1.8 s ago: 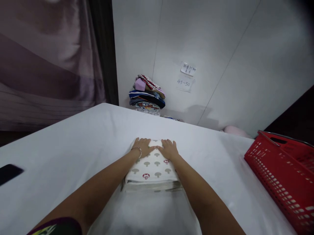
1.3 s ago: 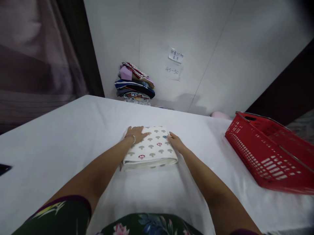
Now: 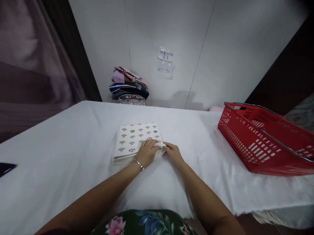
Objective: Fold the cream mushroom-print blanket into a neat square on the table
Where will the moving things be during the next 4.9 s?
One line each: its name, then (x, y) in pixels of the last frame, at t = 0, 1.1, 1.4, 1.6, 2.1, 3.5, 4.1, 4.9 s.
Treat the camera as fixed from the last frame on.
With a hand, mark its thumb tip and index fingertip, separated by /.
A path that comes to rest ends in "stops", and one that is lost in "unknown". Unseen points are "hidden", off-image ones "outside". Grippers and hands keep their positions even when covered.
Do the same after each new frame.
left hand: (154, 150)/(161, 148) (152, 149)/(156, 149) (152, 145)/(156, 146) (152, 145)/(155, 145) (153, 145)/(153, 145) (159, 128)/(159, 125) (159, 129)/(161, 131) (152, 154)/(155, 147)
right hand: (164, 146)/(161, 143) (165, 149)/(165, 146) (163, 153)/(161, 149) (161, 151)/(161, 145) (159, 148)/(161, 147) (164, 153)/(162, 151) (164, 153)/(161, 151) (164, 154)/(166, 146)

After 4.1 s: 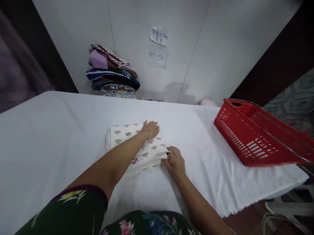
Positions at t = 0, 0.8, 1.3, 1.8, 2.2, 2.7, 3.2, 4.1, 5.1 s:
left hand: (158, 129)/(159, 130) (155, 161)/(157, 152) (155, 162)/(155, 157) (161, 156)/(163, 155) (162, 157)/(164, 157) (165, 165)/(166, 160) (164, 162)/(164, 163) (119, 176)/(134, 166) (124, 164)/(129, 158)
right hand: (169, 159)/(165, 157) (168, 159)/(169, 149) (167, 163)/(166, 153) (171, 158)/(167, 154) (172, 159)/(168, 156) (172, 165)/(168, 160) (170, 164)/(167, 161) (165, 164)/(158, 158) (147, 175)/(140, 173)

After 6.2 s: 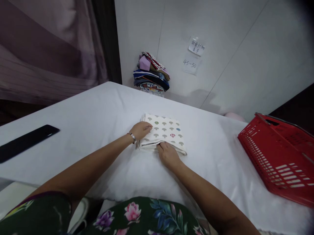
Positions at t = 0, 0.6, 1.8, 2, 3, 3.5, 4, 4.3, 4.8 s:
left hand: (151, 128)/(153, 128) (154, 125)/(156, 125) (177, 137)/(180, 130) (178, 137)/(180, 130) (181, 145)/(183, 135) (190, 147)/(183, 145) (182, 147)/(185, 145) (181, 148)/(184, 146) (183, 151)/(184, 150)
right hand: (160, 150)/(156, 147) (159, 149)/(157, 148) (156, 153)/(154, 152) (156, 153)/(154, 151) (168, 156)/(164, 153) (168, 156)/(164, 152) (168, 157)/(164, 152) (176, 166)/(169, 159) (188, 155)/(185, 152)

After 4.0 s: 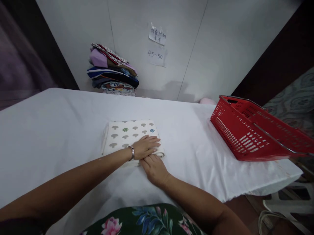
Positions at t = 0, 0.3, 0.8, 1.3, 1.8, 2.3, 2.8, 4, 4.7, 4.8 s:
left hand: (157, 149)/(161, 145) (156, 150)/(160, 146) (157, 153)/(160, 152) (161, 148)/(159, 151) (162, 151)/(164, 152) (163, 150)/(163, 153) (162, 154)/(165, 156) (154, 151)/(155, 152) (157, 141)/(159, 133) (154, 146)/(157, 136)
right hand: (143, 165)/(138, 161) (152, 173)/(143, 168) (165, 155)/(162, 152) (166, 152)/(163, 150) (167, 152)/(162, 150) (166, 152)/(162, 151) (165, 155)/(161, 156) (163, 154)/(160, 152) (164, 157)/(160, 156) (165, 157)/(161, 155)

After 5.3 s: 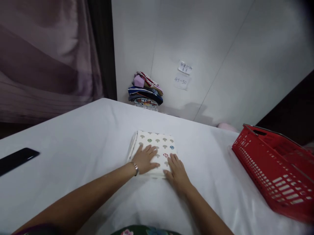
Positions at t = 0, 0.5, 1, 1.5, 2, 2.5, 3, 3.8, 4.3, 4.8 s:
cream mushroom-print blanket: (154, 153) (154, 155) (153, 155) (151, 156) (151, 157) (151, 157) (150, 157) (152, 157) (153, 157) (151, 127)
left hand: (159, 164)/(160, 152) (145, 159)/(143, 149) (140, 141)/(135, 144) (135, 142)/(132, 146) (135, 142)/(132, 145) (131, 152)/(127, 159) (131, 152)/(127, 152) (132, 154)/(129, 153) (135, 156)/(137, 150) (140, 139)/(149, 132)
right hand: (165, 170)/(167, 156) (166, 152)/(168, 144) (161, 150)/(163, 143) (156, 146)/(157, 138) (135, 135)/(137, 133) (133, 136)/(134, 133) (133, 135)/(135, 132) (146, 139)/(147, 136) (158, 141)/(154, 137) (171, 133)/(168, 127)

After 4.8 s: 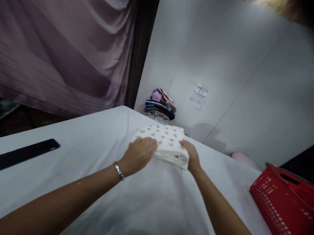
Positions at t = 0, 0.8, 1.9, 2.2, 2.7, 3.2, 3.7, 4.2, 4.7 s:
cream mushroom-print blanket: (160, 144) (158, 160) (158, 161) (157, 162) stops
left hand: (148, 154)/(157, 149) (139, 162)/(135, 157) (143, 176)/(145, 169) (136, 174)/(141, 170) (154, 162)/(156, 154) (157, 165)/(157, 155) (155, 154)/(153, 147) (156, 168)/(155, 158) (163, 182)/(159, 166)
right hand: (179, 154)/(178, 147) (179, 179)/(179, 191) (175, 189)/(176, 181) (175, 191)/(173, 187) (161, 163)/(164, 150) (162, 158)/(167, 151) (161, 154)/(166, 147) (163, 153)/(168, 147) (164, 152)/(168, 147)

